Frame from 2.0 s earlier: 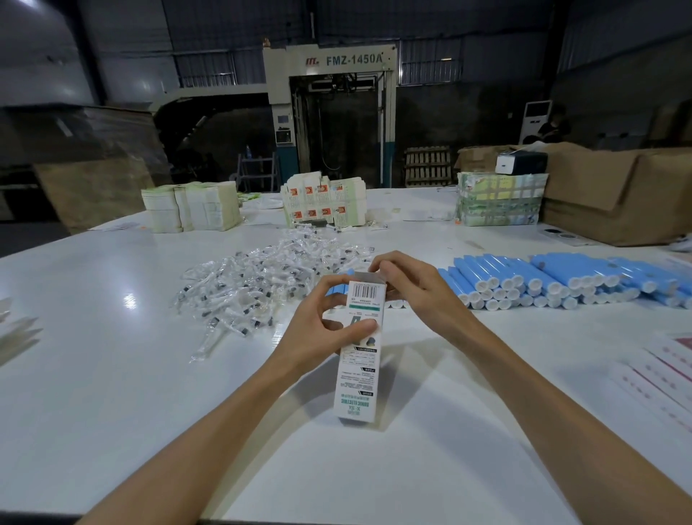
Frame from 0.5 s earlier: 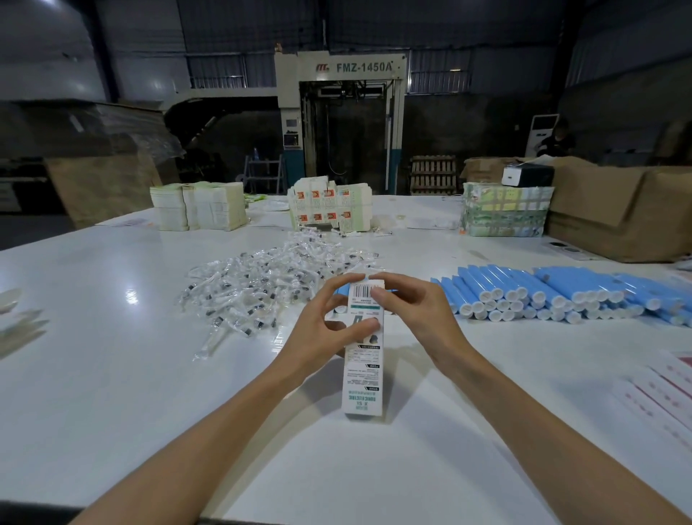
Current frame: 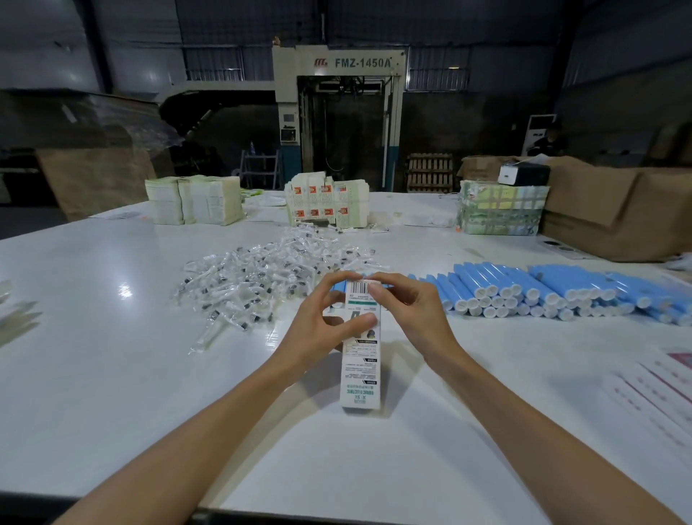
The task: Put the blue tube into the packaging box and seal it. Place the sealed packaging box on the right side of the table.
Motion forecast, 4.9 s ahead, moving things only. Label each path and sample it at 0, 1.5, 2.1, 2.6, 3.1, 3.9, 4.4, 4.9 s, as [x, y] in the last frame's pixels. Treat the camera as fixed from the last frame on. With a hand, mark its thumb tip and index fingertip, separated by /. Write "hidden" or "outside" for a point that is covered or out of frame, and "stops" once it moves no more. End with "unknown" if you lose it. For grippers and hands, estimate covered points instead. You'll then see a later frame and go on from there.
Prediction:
white printed packaging box: [361, 344] outside outside outside hidden hidden hidden hidden
white printed packaging box: hidden hidden hidden hidden outside outside [100, 302] [317, 275]
left hand: [372, 314]/[355, 274] [373, 346]/[382, 309] [380, 349]/[385, 326] [361, 331]/[358, 339] [317, 320]/[312, 323] outside [95, 279]/[90, 292] [292, 257]/[312, 262]
right hand: [372, 284]/[366, 276] outside outside [384, 295]/[387, 312] [343, 305]/[347, 323] [326, 315]/[327, 329] [324, 317]/[326, 329] [336, 309]/[337, 322]

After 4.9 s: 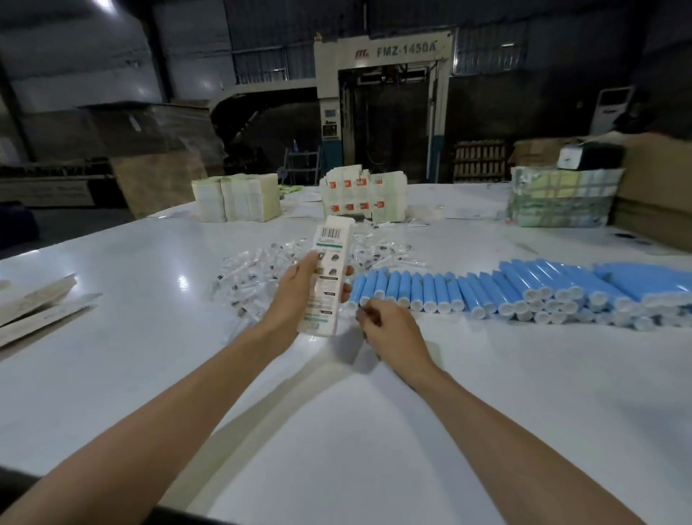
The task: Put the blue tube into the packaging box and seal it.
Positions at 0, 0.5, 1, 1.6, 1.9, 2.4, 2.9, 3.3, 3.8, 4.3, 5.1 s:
white printed packaging box: [328, 277] [343, 303] [351, 312] [352, 318] [349, 317] [313, 294] [276, 284] [282, 283] [343, 314] [354, 322] [354, 318]
blue tube with white cap: [454, 292] [439, 289] [449, 353] [430, 216] [409, 232] hidden hidden hidden hidden hidden hidden
clear wrapped syringe applicator: hidden hidden hidden hidden hidden hidden hidden [350, 300] [418, 217] [384, 247] hidden
left hand: [314, 255]/[336, 261] [340, 280]/[356, 286] [365, 293]/[371, 289] [372, 295]/[375, 287] [373, 294]/[376, 280] [331, 270]/[339, 267] [287, 262]/[296, 260] [296, 263]/[304, 262] [362, 291]/[366, 281] [378, 297]/[376, 282] [370, 295]/[348, 251]
right hand: [362, 311]/[363, 325] [442, 315]/[435, 308] [446, 313]/[453, 317] [468, 175]/[458, 186] [431, 189]/[434, 199] [367, 240]/[364, 227] [338, 313]/[346, 307] [354, 306]/[353, 313] [441, 201]/[443, 193] [385, 224]/[391, 218] [374, 286]/[381, 253]

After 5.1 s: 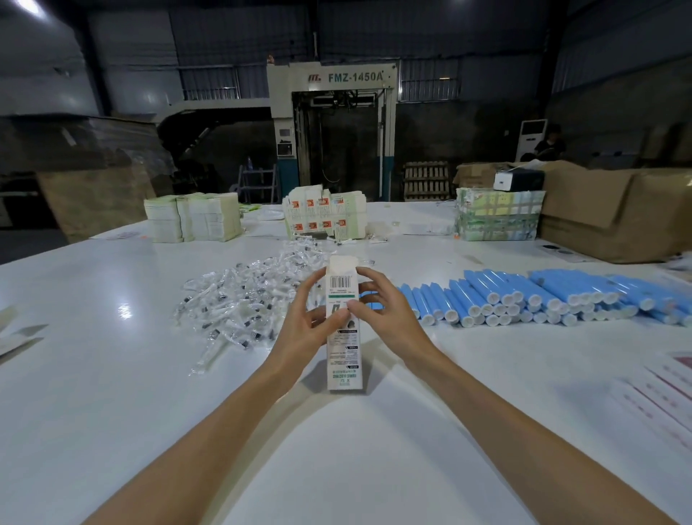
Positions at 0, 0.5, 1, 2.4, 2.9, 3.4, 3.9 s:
white printed packaging box: [344, 328] [362, 334] [367, 335] [378, 347] [377, 347] [373, 355] [373, 345]
left hand: [347, 308]/[324, 268] [364, 309]/[354, 272] [367, 310]/[356, 276] [387, 325]/[368, 284] [385, 325]/[359, 278] [379, 326]/[363, 295] [373, 316]/[354, 289]
right hand: [349, 299]/[354, 269] [365, 300]/[362, 280] [367, 291]/[364, 277] [383, 274]/[379, 277] [384, 281]/[378, 282] [375, 297]/[371, 295] [375, 288]/[365, 292]

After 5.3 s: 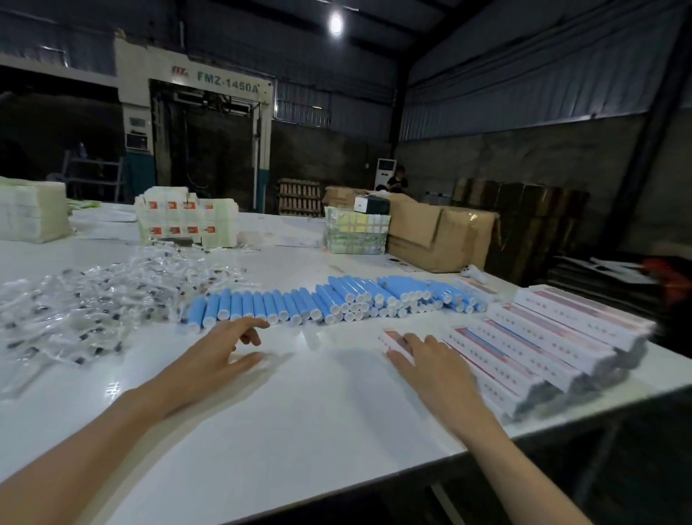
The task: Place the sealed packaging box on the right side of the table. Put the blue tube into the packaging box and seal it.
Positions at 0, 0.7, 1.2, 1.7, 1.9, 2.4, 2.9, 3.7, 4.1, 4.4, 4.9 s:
white printed packaging box: [424, 368] [440, 389] [411, 365] stops
white printed packaging box: hidden hidden hidden outside outside outside outside outside [178, 310] [198, 328] [197, 320]
left hand: [258, 353]/[266, 326] [246, 356]/[258, 338] [234, 347]/[244, 342] [150, 337]/[149, 333] outside outside outside outside [208, 299]/[184, 291] [193, 315]/[207, 322] [203, 308]/[199, 304]
right hand: [393, 347]/[403, 336] [415, 372]/[433, 360] [268, 327]/[275, 338] [217, 347]/[229, 359] [218, 347]/[231, 361] [209, 351]/[220, 363] [211, 351]/[214, 362] [210, 352]/[207, 360] [213, 352]/[208, 360] [233, 331]/[229, 339] [284, 322]/[286, 317]

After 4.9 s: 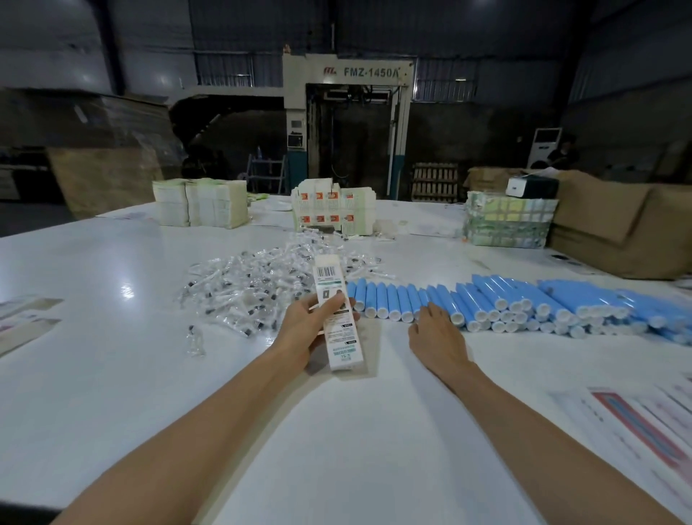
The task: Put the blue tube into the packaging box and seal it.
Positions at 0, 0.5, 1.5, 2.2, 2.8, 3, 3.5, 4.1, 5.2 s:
white printed packaging box: [337, 314] [336, 314] [351, 328] [352, 328] [268, 293] [244, 285] [257, 284] [342, 326] [363, 334]
blue tube with white cap: [426, 301] [421, 282] [410, 236] [377, 266] hidden hidden hidden hidden hidden
clear wrapped syringe applicator: hidden hidden hidden hidden hidden hidden [294, 323] [379, 313] [377, 247]
left hand: [342, 299]/[339, 295] [345, 299]/[340, 292] [367, 313]/[362, 297] [368, 310]/[366, 297] [280, 275]/[279, 272] [255, 267]/[255, 265] [269, 265]/[270, 262] [351, 304]/[350, 300] [382, 313]/[373, 293]
right hand: [420, 322]/[423, 316] [435, 343]/[428, 340] [407, 226]/[425, 226] [375, 263]/[383, 258] [314, 318]/[303, 308] [278, 325]/[271, 322] [293, 320]/[303, 324] [384, 335]/[381, 309] [376, 245]/[382, 215]

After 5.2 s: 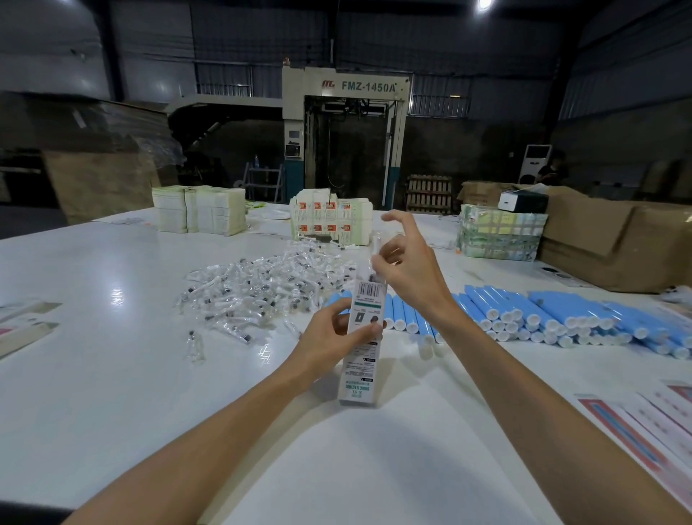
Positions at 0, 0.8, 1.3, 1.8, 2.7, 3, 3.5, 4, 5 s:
white printed packaging box: [362, 340] [361, 337] [363, 343] [368, 350] [369, 356] [369, 355] [369, 355] [370, 357] [375, 352]
left hand: [379, 321]/[371, 301] [377, 321]/[361, 292] [380, 323]/[362, 274] [385, 328]/[373, 287] [387, 331]/[375, 284] [389, 337]/[359, 281] [387, 336]/[369, 279] [389, 341]/[369, 279] [398, 339]/[388, 313]
right hand: [375, 256]/[381, 228] [368, 301]/[376, 273] [376, 302]/[373, 280] [394, 285]/[390, 282] [388, 289]/[388, 290] [388, 290]/[389, 290] [384, 290]/[382, 290] [379, 291]/[378, 290] [387, 287]/[387, 289]

